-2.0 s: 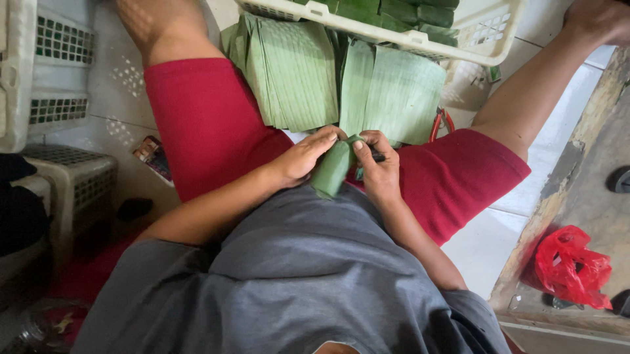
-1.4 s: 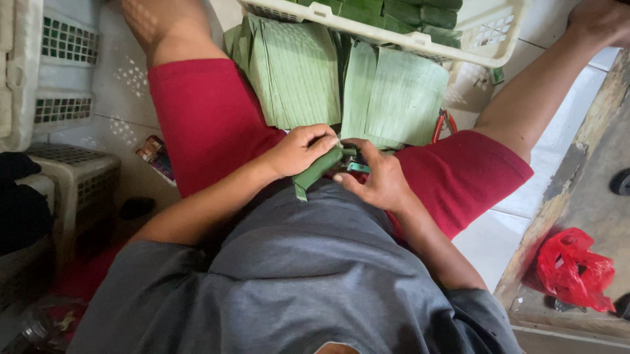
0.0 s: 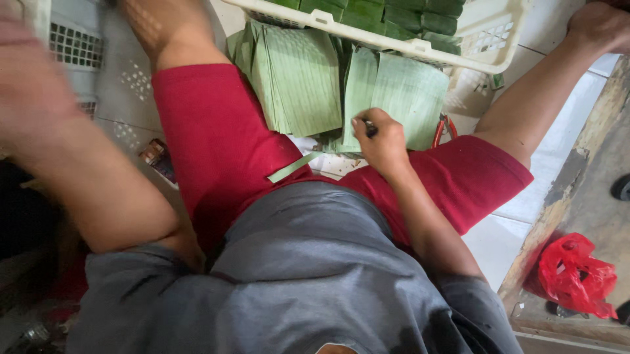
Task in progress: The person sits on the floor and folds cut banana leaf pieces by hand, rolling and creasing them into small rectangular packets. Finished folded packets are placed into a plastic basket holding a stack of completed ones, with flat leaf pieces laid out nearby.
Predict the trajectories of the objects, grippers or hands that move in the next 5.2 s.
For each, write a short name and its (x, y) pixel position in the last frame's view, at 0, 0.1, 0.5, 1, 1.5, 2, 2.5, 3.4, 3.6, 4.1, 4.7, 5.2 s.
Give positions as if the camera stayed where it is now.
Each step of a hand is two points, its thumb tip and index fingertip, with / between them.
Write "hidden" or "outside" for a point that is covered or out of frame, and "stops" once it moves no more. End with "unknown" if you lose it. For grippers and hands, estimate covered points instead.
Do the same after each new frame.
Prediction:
small teal stapler: (370, 128) (352, 123) (336, 102) (358, 142) (393, 93) hidden hidden hidden (376, 167) (368, 170) (359, 173) (396, 158)
narrow banana leaf strip: hidden hidden (316, 98) (331, 99) (323, 116) (332, 124) (326, 119) (336, 129) (347, 120) (339, 134) (332, 155) (372, 128)
small dark green leaf roll: hidden hidden hidden hidden hidden hidden outside (341, 120) (347, 133) (338, 147) (328, 156) hidden
right hand: (352, 118)/(354, 113) (334, 108)/(336, 100) (316, 95)/(329, 88) (344, 133)/(350, 112) (369, 81)/(368, 60) unknown

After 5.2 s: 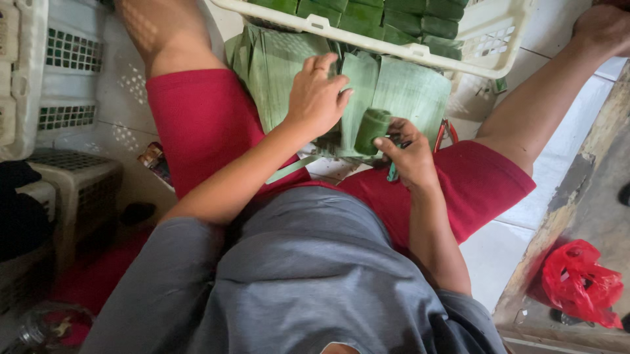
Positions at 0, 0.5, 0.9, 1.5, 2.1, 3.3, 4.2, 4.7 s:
small teal stapler: (396, 162) (398, 162) (400, 165) (375, 155) (375, 145) (369, 156) (368, 164) (369, 156)
narrow banana leaf strip: (372, 132) (380, 128) (389, 125) (353, 124) hidden hidden hidden hidden
wide banana leaf wrapper: (358, 100) (361, 107) (351, 105) (333, 118) (343, 132) (345, 135) (335, 157) (329, 175)
left hand: (354, 92)/(345, 82) (351, 88)/(350, 84) (349, 78)/(344, 73) (331, 114)/(340, 99) (349, 150)/(350, 120) (342, 143)/(339, 104) (342, 117)/(347, 114) (337, 136)/(342, 131)
right hand: (374, 138)/(380, 121) (383, 135)/(390, 122) (395, 133)/(400, 120) (362, 132)/(374, 123) (355, 138)/(355, 130) (350, 151)/(358, 132) (357, 119)/(356, 121) (352, 143)/(349, 128)

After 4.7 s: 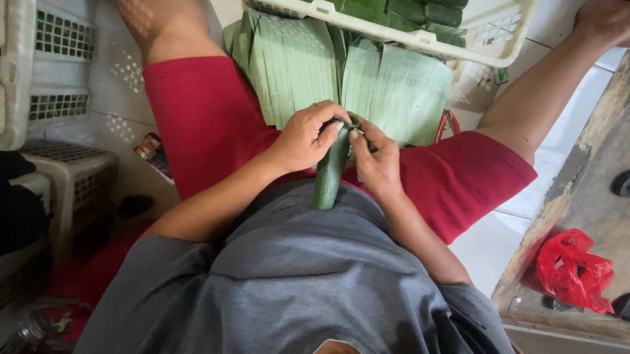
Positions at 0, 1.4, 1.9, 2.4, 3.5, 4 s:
small teal stapler: (370, 148) (362, 162) (353, 158) (346, 156) (373, 166) (380, 163)
wide banana leaf wrapper: (333, 165) (323, 156) (305, 168) (303, 175) (343, 135) (342, 163)
left hand: (339, 126)/(344, 121) (342, 110)/(349, 123) (341, 134)/(339, 135) (342, 142)/(337, 142) (347, 146)/(341, 98) (342, 135)/(343, 128)
right hand: (353, 134)/(350, 118) (368, 126)/(362, 124) (336, 170)/(351, 133) (334, 163)/(349, 142) (354, 158)/(363, 145) (364, 142)/(368, 134)

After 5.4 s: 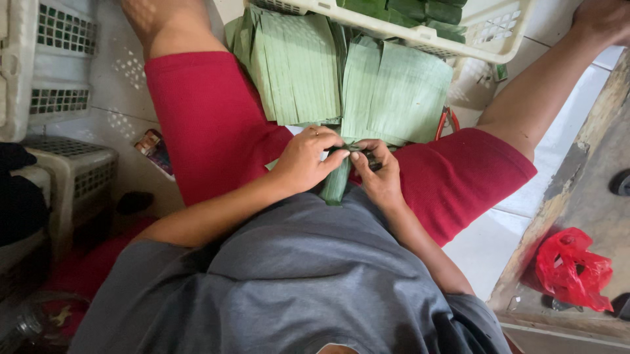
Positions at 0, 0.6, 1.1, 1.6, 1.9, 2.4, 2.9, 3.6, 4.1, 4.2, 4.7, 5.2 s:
small teal stapler: (372, 161) (352, 172) (351, 160) (344, 159) (343, 156) (410, 143) (333, 99) (367, 110) (373, 118) (362, 124) (359, 135) (354, 107)
wide banana leaf wrapper: (338, 174) (326, 163) (319, 168) (314, 170) (315, 169) (328, 131) hidden hidden hidden hidden hidden hidden
narrow pale banana leaf strip: hidden hidden hidden hidden hidden hidden (324, 72) (332, 91) (344, 86) (332, 86) (304, 108) (306, 126)
pale banana leaf piece: hidden hidden hidden hidden hidden hidden (289, 72) (295, 72) (296, 77) (296, 84) (340, 90) (335, 107)
left hand: (344, 156)/(340, 145) (336, 127)/(341, 132) (334, 137)/(335, 138) (338, 146)/(334, 143) (337, 146)/(333, 144) (332, 128)/(338, 106) outside (284, 65)/(267, 63) (275, 68)/(274, 58) (284, 77)/(288, 70) (309, 102)/(310, 81) (309, 130)/(320, 113)
right hand: (354, 153)/(355, 147) (356, 148)/(350, 134) (334, 171)/(349, 132) (333, 169)/(346, 143) (332, 164)/(345, 143) (415, 122)/(418, 98) (314, 91)/(328, 75) (343, 97)/(346, 99) (350, 109)/(354, 95) (339, 113)/(342, 99) (341, 101)/(342, 97) (327, 100)/(335, 109)

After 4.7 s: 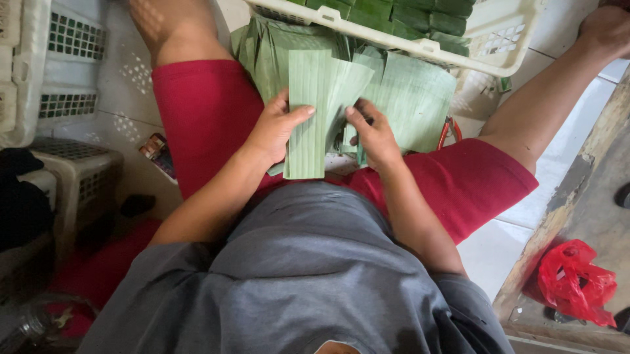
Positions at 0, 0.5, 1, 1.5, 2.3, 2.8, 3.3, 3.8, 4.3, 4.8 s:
small teal stapler: (361, 143) (357, 115) (410, 45) hidden hidden hidden (381, 151) (358, 175) (365, 162) (403, 166)
narrow pale banana leaf strip: (307, 115) (308, 134) (325, 123) (328, 129) (333, 124) (333, 133) (347, 130) (339, 142) (340, 159) (384, 137)
pale banana leaf piece: (344, 98) (338, 115) hidden hidden hidden (317, 81) stops
small dark green leaf roll: hidden hidden hidden hidden (345, 100) (338, 113) (346, 139) (337, 144) (338, 159) hidden
left hand: (313, 109)/(314, 88) (311, 137)/(322, 120) (327, 117)/(339, 97) (329, 113)/(340, 106) (309, 69)/(344, 87) (331, 105)/(337, 99) (344, 136)/(351, 125) (328, 132)/(337, 127) (343, 161)/(336, 150) (353, 91)/(342, 85)
right hand: (344, 109)/(345, 105) (330, 108)/(338, 116) (399, 24)/(395, 12) unknown

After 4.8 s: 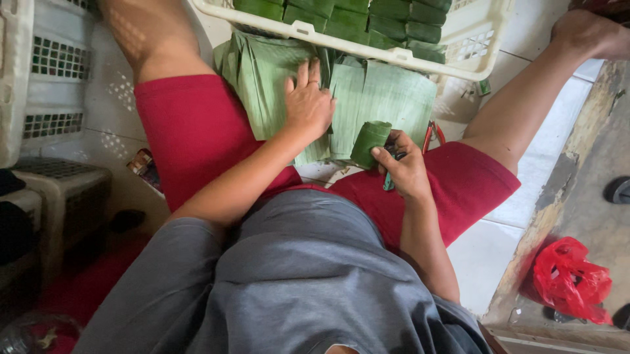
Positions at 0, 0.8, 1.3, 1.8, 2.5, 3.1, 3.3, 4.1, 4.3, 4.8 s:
small teal stapler: (391, 171) (387, 167) (381, 159) (375, 151) (357, 154) (352, 160) (349, 160) (357, 149) (358, 151) (351, 160)
wide banana leaf wrapper: (346, 108) (335, 122) (338, 140) (323, 132) (331, 135) (321, 159) (318, 162) (318, 170) stops
left hand: (339, 100)/(327, 94) (317, 118)/(316, 118) (338, 150)/(339, 123) (329, 142)/(330, 125) (325, 139)/(328, 114) (332, 119)/(331, 116) (324, 116)/(327, 116) (316, 123)/(323, 126) (329, 126)/(333, 126) (323, 123)/(334, 134)
right hand: (374, 149)/(377, 138) (375, 140)/(381, 123) (341, 144)/(346, 126) (358, 142)/(355, 127) (340, 150)/(344, 133) (332, 121)/(334, 114) (336, 116)/(336, 120) (338, 141)/(338, 134) (338, 142)/(338, 135) (345, 129)/(346, 130)

